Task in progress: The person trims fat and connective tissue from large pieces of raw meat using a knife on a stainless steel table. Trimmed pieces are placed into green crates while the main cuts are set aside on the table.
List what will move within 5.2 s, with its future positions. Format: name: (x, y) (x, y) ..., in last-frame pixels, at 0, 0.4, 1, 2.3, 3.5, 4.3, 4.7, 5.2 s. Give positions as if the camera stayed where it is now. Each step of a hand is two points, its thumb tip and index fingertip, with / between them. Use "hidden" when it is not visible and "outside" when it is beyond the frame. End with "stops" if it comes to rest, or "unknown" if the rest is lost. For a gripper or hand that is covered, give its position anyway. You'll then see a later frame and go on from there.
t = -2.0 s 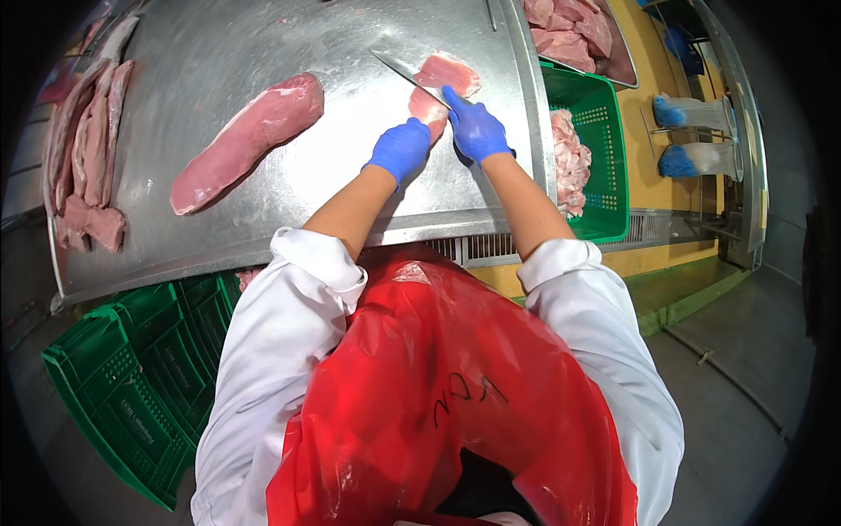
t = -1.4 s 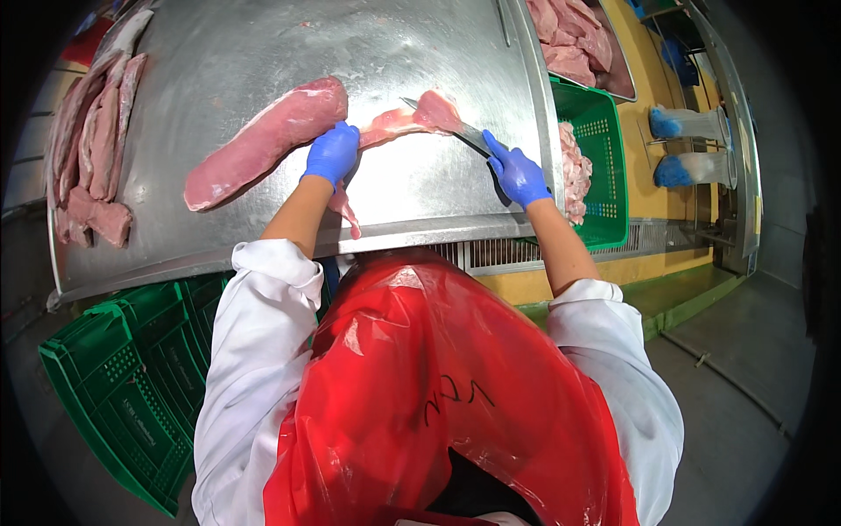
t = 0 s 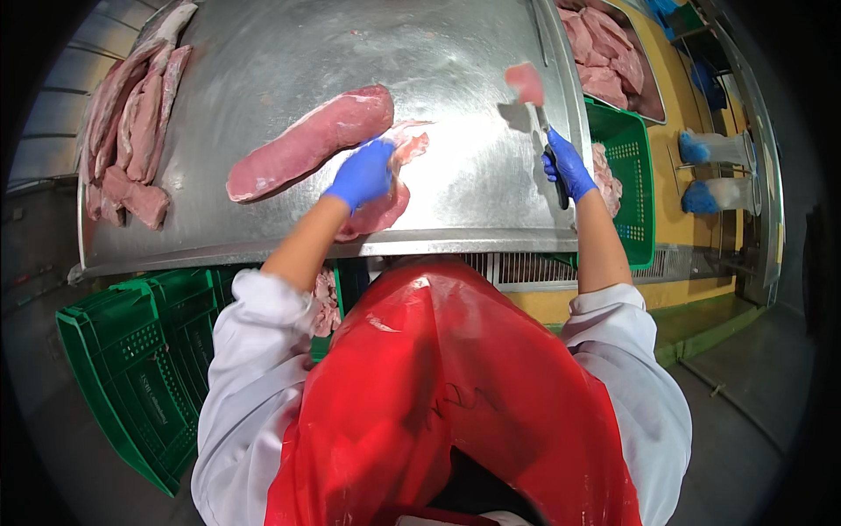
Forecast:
black-handled butcher knife: (543, 129) (544, 179) (559, 168) (553, 121) (540, 153) (439, 154) (533, 127) (536, 166)
long strip of fat and membrane: (390, 191) (388, 191) (470, 20) (459, 119) (433, 137) (419, 165) (396, 152) (385, 154)
small flat meat trimming: (524, 83) (560, 122) stops
narrow lean meat trimming: hidden hidden hidden hidden (505, 121) (491, 133) (512, 102) (520, 104)
left hand: (396, 159)/(393, 151) (409, 137)/(407, 135) outside (396, 164)/(394, 161) (380, 179)/(379, 177) (371, 210)/(369, 206) (327, 220)/(325, 216) (328, 196)/(338, 190)
right hand: (543, 133)/(535, 133) (556, 200)/(546, 231) (565, 189)/(557, 172) (566, 150)/(565, 129) (554, 176)/(550, 153) (465, 179)/(458, 154) (545, 142)/(541, 120) (543, 178)/(536, 167)

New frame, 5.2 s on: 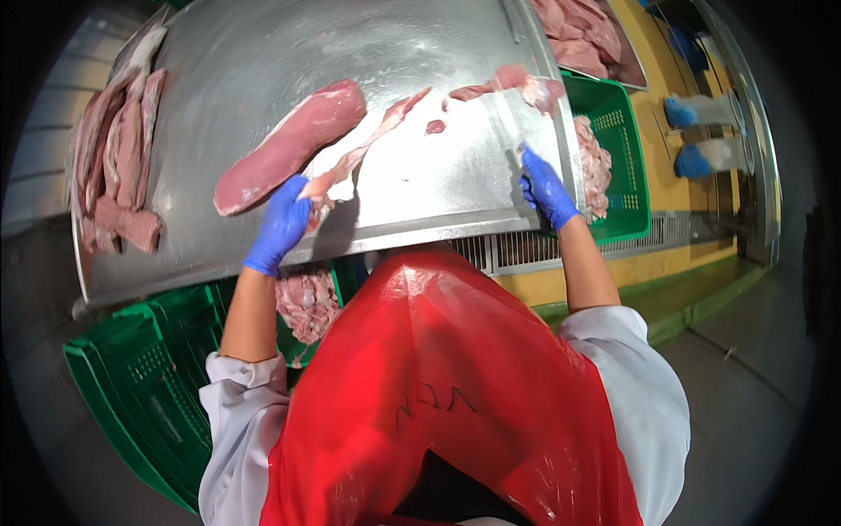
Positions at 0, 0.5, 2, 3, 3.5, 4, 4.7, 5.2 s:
black-handled butcher knife: (516, 142) (625, 210) (586, 120) (365, 74) (382, 98) (351, 176) (327, 116) (329, 214)
lean pink pork loin: (289, 145) (289, 145) (289, 145) (328, 146) (340, 138) (349, 126) (328, 138) (331, 135)
small flat meat trimming: (541, 92) (541, 92) (447, 119) hidden hidden hidden hidden hidden
right hand: (524, 154)/(517, 143) (604, 233)/(609, 227) (577, 165)/(583, 153) (363, 88)/(375, 85) (394, 118)/(400, 115) (394, 177)/(359, 159) (343, 135)/(335, 97) (343, 219)/(318, 192)

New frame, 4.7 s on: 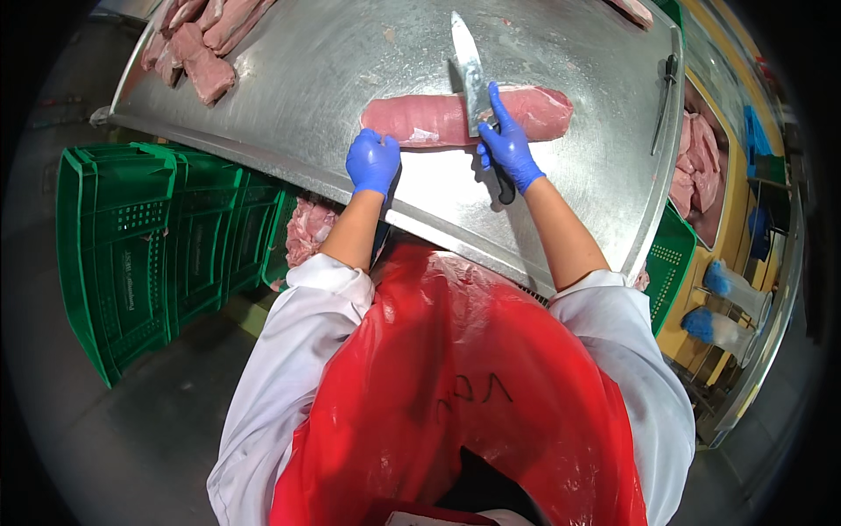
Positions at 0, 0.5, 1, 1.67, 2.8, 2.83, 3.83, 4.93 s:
black-handled butcher knife: (474, 100) (413, 184) (350, 120) (565, 156) (525, 107) (528, 129) (480, 161) (429, 94)
lean pink pork loin: (460, 118) (468, 119) (468, 119) (471, 130) (453, 129) (452, 128) (426, 133) (426, 133)
small meat end scrap: hidden (379, 148) (292, 112) hidden hidden hidden hidden hidden
thin strip of sinewy meat: hidden hidden hidden hidden hidden hidden (475, 86) (239, 130)
left hand: (394, 139)/(377, 144) (377, 144)/(378, 149) (282, 121)/(279, 129) (396, 160)/(389, 130) (503, 72)/(499, 75) (502, 73)/(498, 75) (514, 51)/(511, 56) (167, 190)/(166, 185)
right hand: (478, 128)/(492, 89) (424, 197)/(417, 157) (363, 151)/(367, 115) (565, 169)/(569, 144) (531, 110)/(536, 80) (534, 125)/(537, 92) (491, 178)/(490, 139) (429, 111)/(434, 74)

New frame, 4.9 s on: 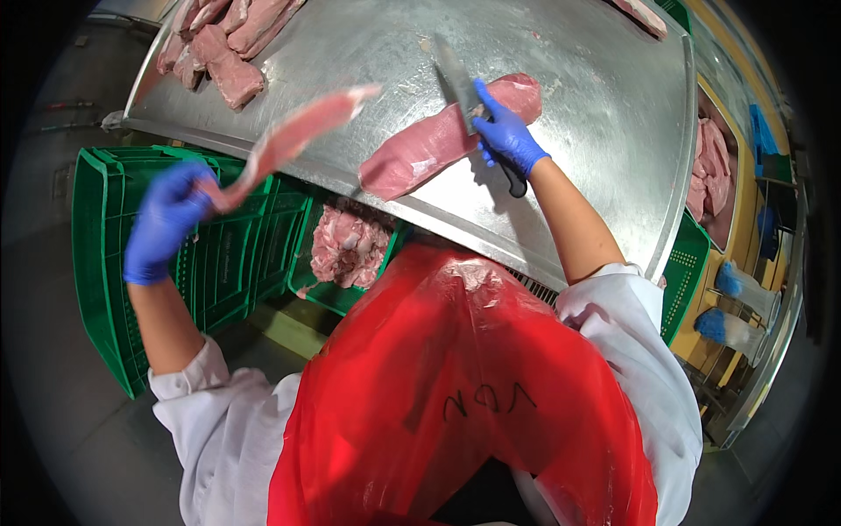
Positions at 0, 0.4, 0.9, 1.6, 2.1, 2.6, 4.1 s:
black-handled butcher knife: (469, 105) (492, 72) (498, 135) (503, 139) (491, 151) (466, 227) (611, 227)
lean pink pork loin: (444, 137) (474, 128) (495, 124) (495, 124) (495, 124) (495, 124) (733, 98)
left hand: (210, 198)/(207, 193) (439, 182)/(426, 159) (400, 148)/(393, 141) (480, 147)/(478, 150) (480, 146)/(475, 146) (345, 208)/(346, 202) (617, 102)/(604, 59)
right hand: (471, 123)/(472, 86) (503, 98)/(501, 62) (510, 160)/(507, 122) (505, 169)/(519, 127) (493, 187)/(502, 145) (493, 246)/(489, 203) (600, 264)/(625, 234)

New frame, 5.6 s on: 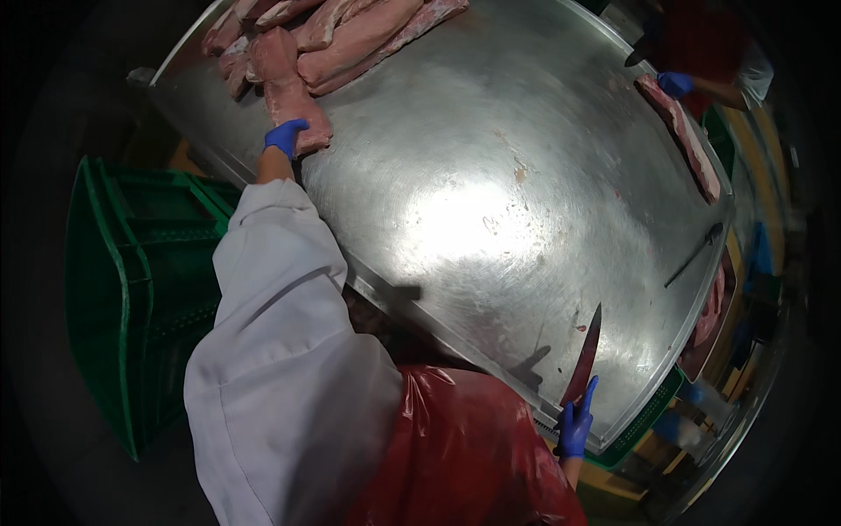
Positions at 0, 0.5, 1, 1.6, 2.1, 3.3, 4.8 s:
black-handled butcher knife: (581, 375) (566, 363) (572, 405) (606, 364) (621, 293) (591, 307) (622, 391)
fat-covered pork loin: (286, 92) (296, 110) (338, 146) (557, 263) (567, 285) (565, 278) (542, 252)
left hand: (309, 120)/(297, 130) (371, 178)/(368, 166) (345, 144)/(327, 133) (543, 281)/(549, 229) (598, 261)/(613, 237) (577, 292)/(596, 275) (558, 326)/(564, 318)
right hand: (569, 407)/(597, 381) (557, 393)/(585, 366) (562, 431)/(587, 408) (591, 384)/(597, 378) (613, 302)/(632, 289) (589, 310)/(608, 285) (609, 404)/(634, 386)

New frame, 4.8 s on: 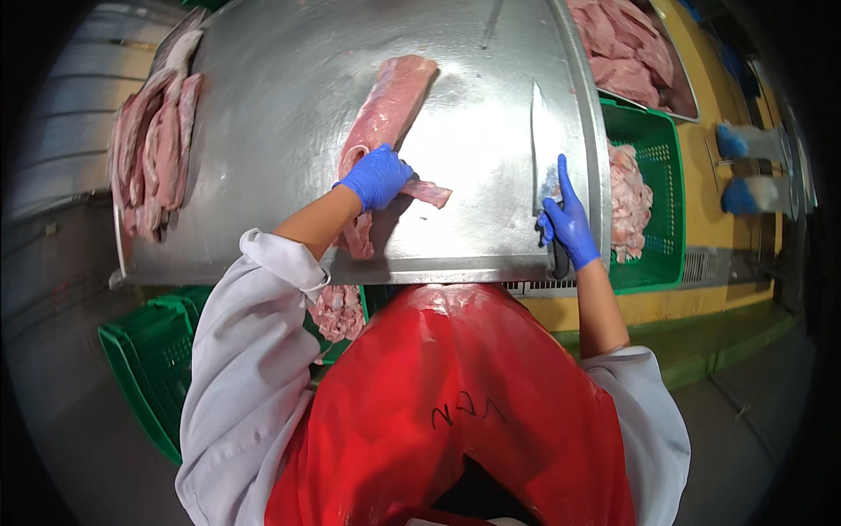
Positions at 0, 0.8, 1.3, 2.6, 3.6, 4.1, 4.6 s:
black-handled butcher knife: (549, 178) (353, 203) (386, 269) (574, 250) (510, 133) (489, 139) (494, 202)
fat-covered pork loin: (378, 137) (378, 137) (378, 137) (420, 175) (400, 171) (401, 165) (403, 165)
long thick strip of meat: (394, 181) (231, 182) (176, 330) hidden hidden hidden hidden
left hand: (393, 183)/(401, 171) (188, 138)/(201, 119) (104, 356)/(97, 328) (383, 199)/(380, 174) (467, 125)/(464, 120) (478, 112)/(473, 108) (495, 103)/(492, 101)
right hand: (546, 203)/(561, 160) (378, 210)/(342, 191) (422, 258)/(378, 252) (565, 268)/(589, 230) (505, 157)/(525, 118) (489, 159)/(486, 115) (496, 210)/(500, 164)

